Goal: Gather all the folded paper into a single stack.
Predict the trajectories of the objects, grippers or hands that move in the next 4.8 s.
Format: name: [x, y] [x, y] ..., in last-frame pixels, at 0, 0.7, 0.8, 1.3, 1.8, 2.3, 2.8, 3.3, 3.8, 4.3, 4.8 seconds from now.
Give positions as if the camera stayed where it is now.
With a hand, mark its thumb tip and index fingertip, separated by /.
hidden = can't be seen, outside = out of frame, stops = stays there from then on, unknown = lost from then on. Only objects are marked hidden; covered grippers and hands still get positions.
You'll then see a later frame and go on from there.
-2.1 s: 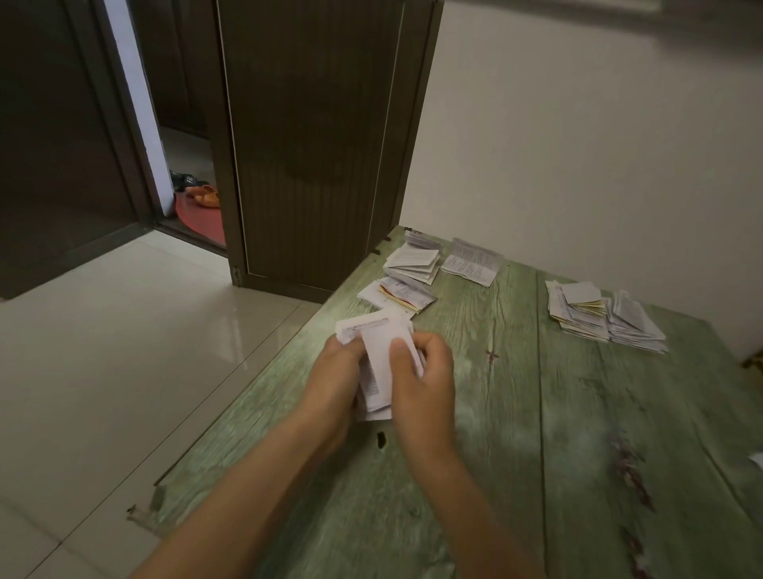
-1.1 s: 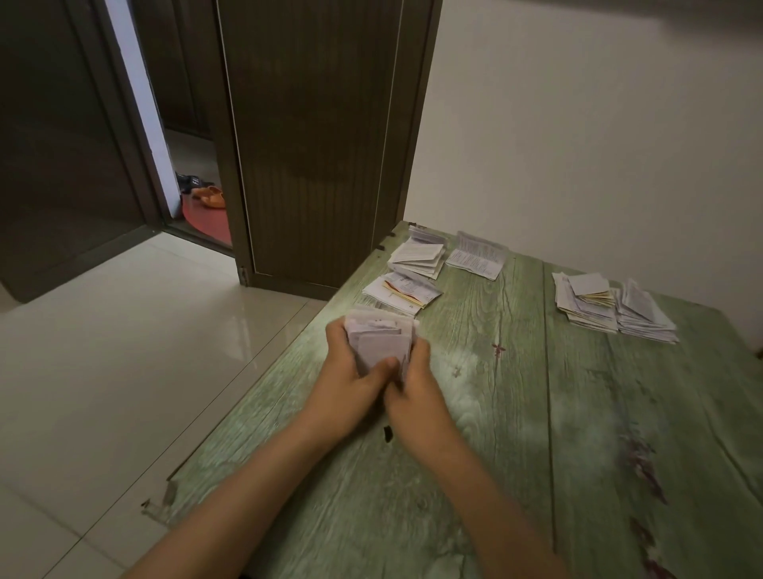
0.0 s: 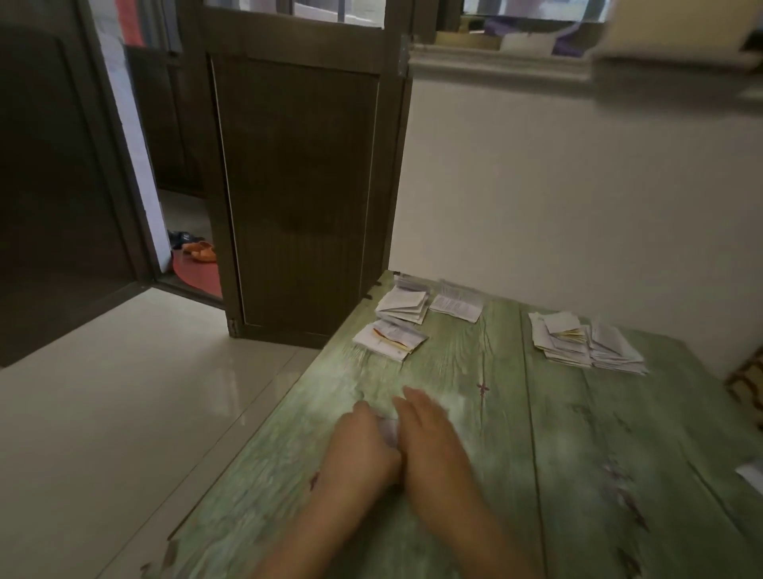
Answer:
stack of white folded leaflets: [387, 432] [391, 461] [392, 460] [397, 453] [395, 457] [385, 458] [393, 457] [431, 462] [493, 397] [603, 349] [672, 361]
left hand: [386, 436]/[371, 405] [403, 465]/[410, 398] [408, 468]/[409, 399] [410, 477]/[400, 407] [420, 502]/[397, 425] [397, 458]/[392, 411] [400, 458]/[397, 422] [425, 454]/[424, 425] [468, 373]/[469, 368] [560, 343]/[550, 347] [604, 391]/[584, 371]
right hand: [391, 432]/[395, 382] [392, 443]/[396, 400] [394, 439]/[399, 387] [409, 417]/[434, 390] [432, 422]/[456, 400] [427, 422]/[447, 398] [426, 414]/[421, 413] [441, 425]/[460, 433] [511, 392]/[511, 387] [629, 361]/[621, 342] [697, 374]/[706, 375]

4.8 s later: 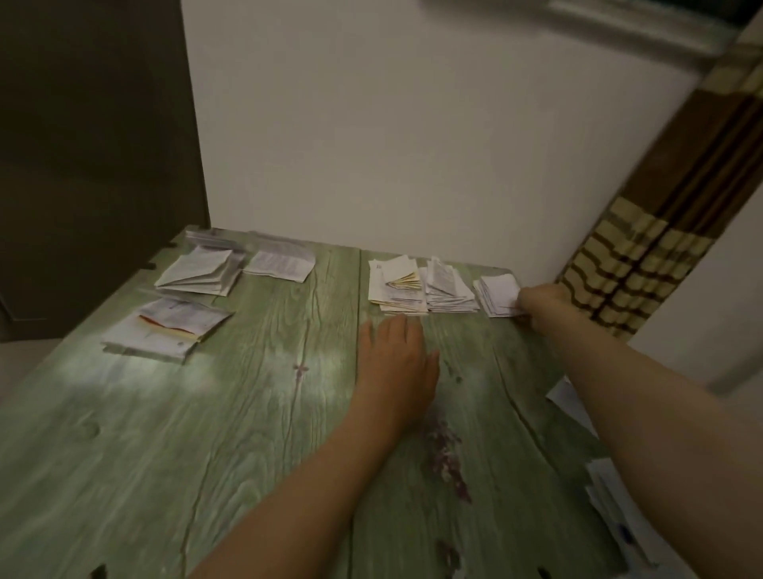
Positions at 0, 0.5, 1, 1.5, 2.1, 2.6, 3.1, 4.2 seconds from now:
bundle of folded leaflets with a red and yellow one: [167, 327] [167, 327] [167, 327] [167, 327] [167, 327] [167, 327] [167, 327] [142, 357]
left hand: [434, 345]/[418, 324] [428, 357]/[413, 346] [432, 348]/[415, 346] [432, 347]/[414, 345] [421, 350]/[406, 344] [318, 379]/[315, 361] [119, 407]/[121, 370] [64, 376]/[26, 379]
right hand: [520, 303]/[527, 302] [521, 290]/[517, 286] [508, 277]/[498, 289] [549, 270]/[528, 278] [566, 254]/[543, 272] [571, 249]/[546, 268] [206, 335]/[228, 295] [111, 390]/[112, 367]

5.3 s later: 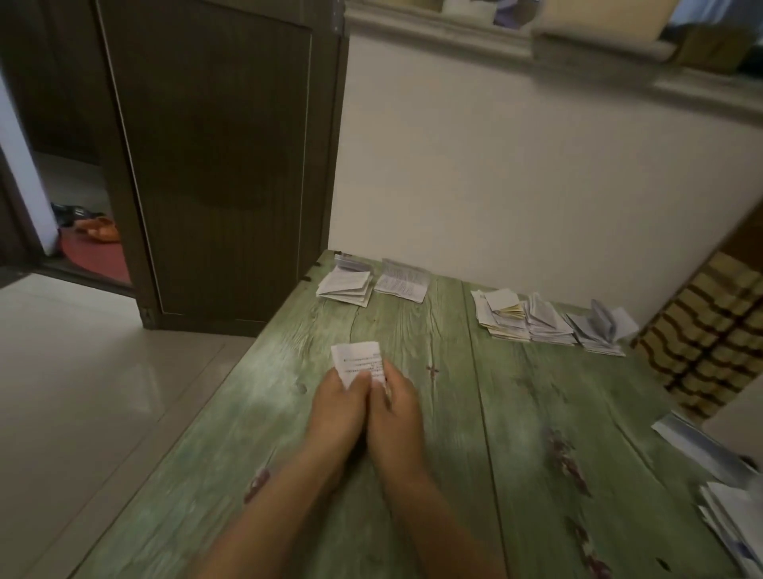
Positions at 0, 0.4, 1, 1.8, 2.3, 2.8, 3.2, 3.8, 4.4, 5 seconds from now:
bundle of folded leaflets with a red and yellow one: [359, 364] [359, 346] [364, 324] [316, 313] [311, 308] [297, 306] [289, 306] [288, 309] [340, 317] [350, 315]
half-open printed leaflet: [403, 281] [403, 281] [414, 262] hidden hidden hidden hidden hidden hidden hidden
small stack of folded white papers: [346, 285] [346, 285] [346, 285] [346, 285] [346, 285] [322, 279] [338, 287] [342, 307] [356, 295] hidden
left hand: [364, 363]/[373, 362] [358, 338]/[368, 333] [360, 312]/[370, 302] [306, 302]/[309, 296] [310, 308]/[308, 297] [294, 299]/[299, 286] [284, 297]/[288, 285] [283, 298]/[288, 286] [335, 300]/[323, 292] [362, 316]/[346, 286]
right hand: [369, 377]/[361, 357] [400, 298]/[410, 279] [442, 257]/[443, 257] [353, 276]/[342, 282] [365, 290]/[374, 292] [323, 274]/[338, 295] [320, 295]/[348, 282] [332, 300]/[339, 297] [345, 303]/[336, 292] [370, 293]/[354, 287]

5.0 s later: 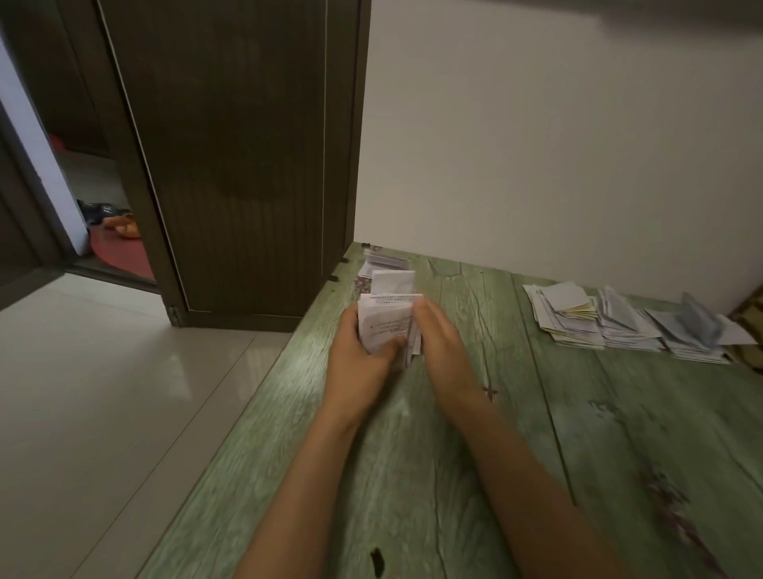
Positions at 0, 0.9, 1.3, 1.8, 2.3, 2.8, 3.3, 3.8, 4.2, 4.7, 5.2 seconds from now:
bundle of folded leaflets with a red and yellow one: [389, 328] [393, 335] [390, 330] [372, 328] [357, 330] [441, 362] [602, 511] outside outside outside outside
folded white sheet: [392, 282] [441, 311] [390, 332] [375, 331] [364, 332] hidden hidden hidden hidden hidden hidden
small folded printed leaflet: [385, 260] [385, 260] [385, 260] [385, 260] [415, 236] [445, 374] [614, 533] outside outside outside outside
left hand: [404, 332]/[384, 297] [398, 335]/[408, 318] [392, 306]/[393, 296] [376, 326]/[361, 295] [348, 328]/[336, 305] [448, 335]/[449, 337] [618, 544]/[652, 513] outside outside outside outside
right hand: [413, 304]/[393, 295] [448, 272]/[439, 280] [415, 292]/[417, 276] [407, 288]/[403, 266] [422, 246]/[436, 229] [456, 399]/[430, 371] [598, 527]/[633, 449] outside outside outside outside

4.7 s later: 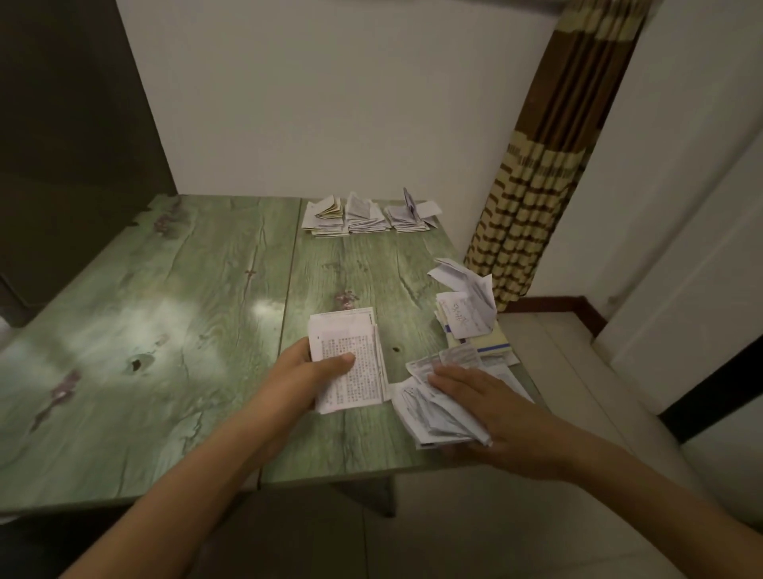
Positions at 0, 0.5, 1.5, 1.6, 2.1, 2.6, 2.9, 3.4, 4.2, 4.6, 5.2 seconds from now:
bundle of folded leaflets with a red and yellow one: [348, 359] [316, 363] [209, 306] [212, 296] [296, 305] [292, 309] [292, 309] [299, 300] [293, 294] [288, 297] [295, 299]
small folded printed leaflet: [348, 368] [313, 372] [206, 311] [211, 302] [292, 310] [287, 314] [285, 314] [293, 307] [287, 302] [283, 304] hidden
loose pile of folded leaflets: [451, 399] [440, 399] [301, 359] [304, 343] [292, 349] stops
folded white leaflets with faint print: hidden hidden hidden hidden [333, 361] [339, 346] [346, 321] [337, 322] [344, 302] [381, 270] [311, 296]
left hand: [351, 359]/[356, 345] [317, 363]/[324, 349] [217, 305]/[229, 293] [219, 296]/[229, 286] [300, 307]/[300, 303] [294, 314]/[302, 311] [294, 313]/[305, 313] [301, 305]/[315, 298] [294, 297]/[308, 286] [288, 299]/[299, 285] [287, 280]/[300, 277]
right hand: [435, 451]/[418, 369] [441, 445]/[401, 375] [309, 376]/[275, 341] [310, 368]/[282, 335] [333, 334]/[329, 334] [336, 323]/[346, 318] [350, 292]/[351, 297] [334, 283]/[342, 289] [345, 287]/[349, 275] [390, 251]/[400, 239] [336, 263]/[338, 261]

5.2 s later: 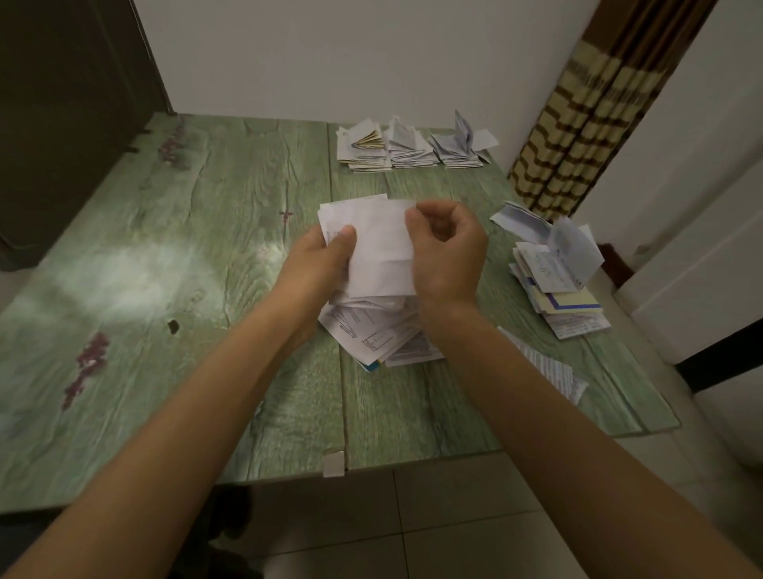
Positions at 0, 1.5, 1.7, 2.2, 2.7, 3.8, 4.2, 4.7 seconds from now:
bundle of folded leaflets with a red and yellow one: [360, 251] [327, 247] [332, 274] [359, 306] [325, 302] [252, 257] [226, 261] [223, 256]
folded white leaflets with faint print: [379, 247] [324, 248] [328, 275] [355, 310] [323, 308] [251, 260] [228, 276] [228, 267]
left hand: [349, 226]/[365, 223] [328, 242]/[330, 227] [339, 263]/[344, 254] [371, 296]/[377, 270] [327, 298]/[339, 268] [257, 229]/[266, 222] [234, 262]/[201, 221] [237, 253]/[203, 211]
right hand: [412, 206]/[416, 203] [385, 286]/[422, 263] [381, 319]/[409, 296] [392, 317]/[406, 311] [410, 220]/[404, 212] [268, 230]/[292, 218] [226, 276]/[246, 229] [236, 268]/[243, 228]

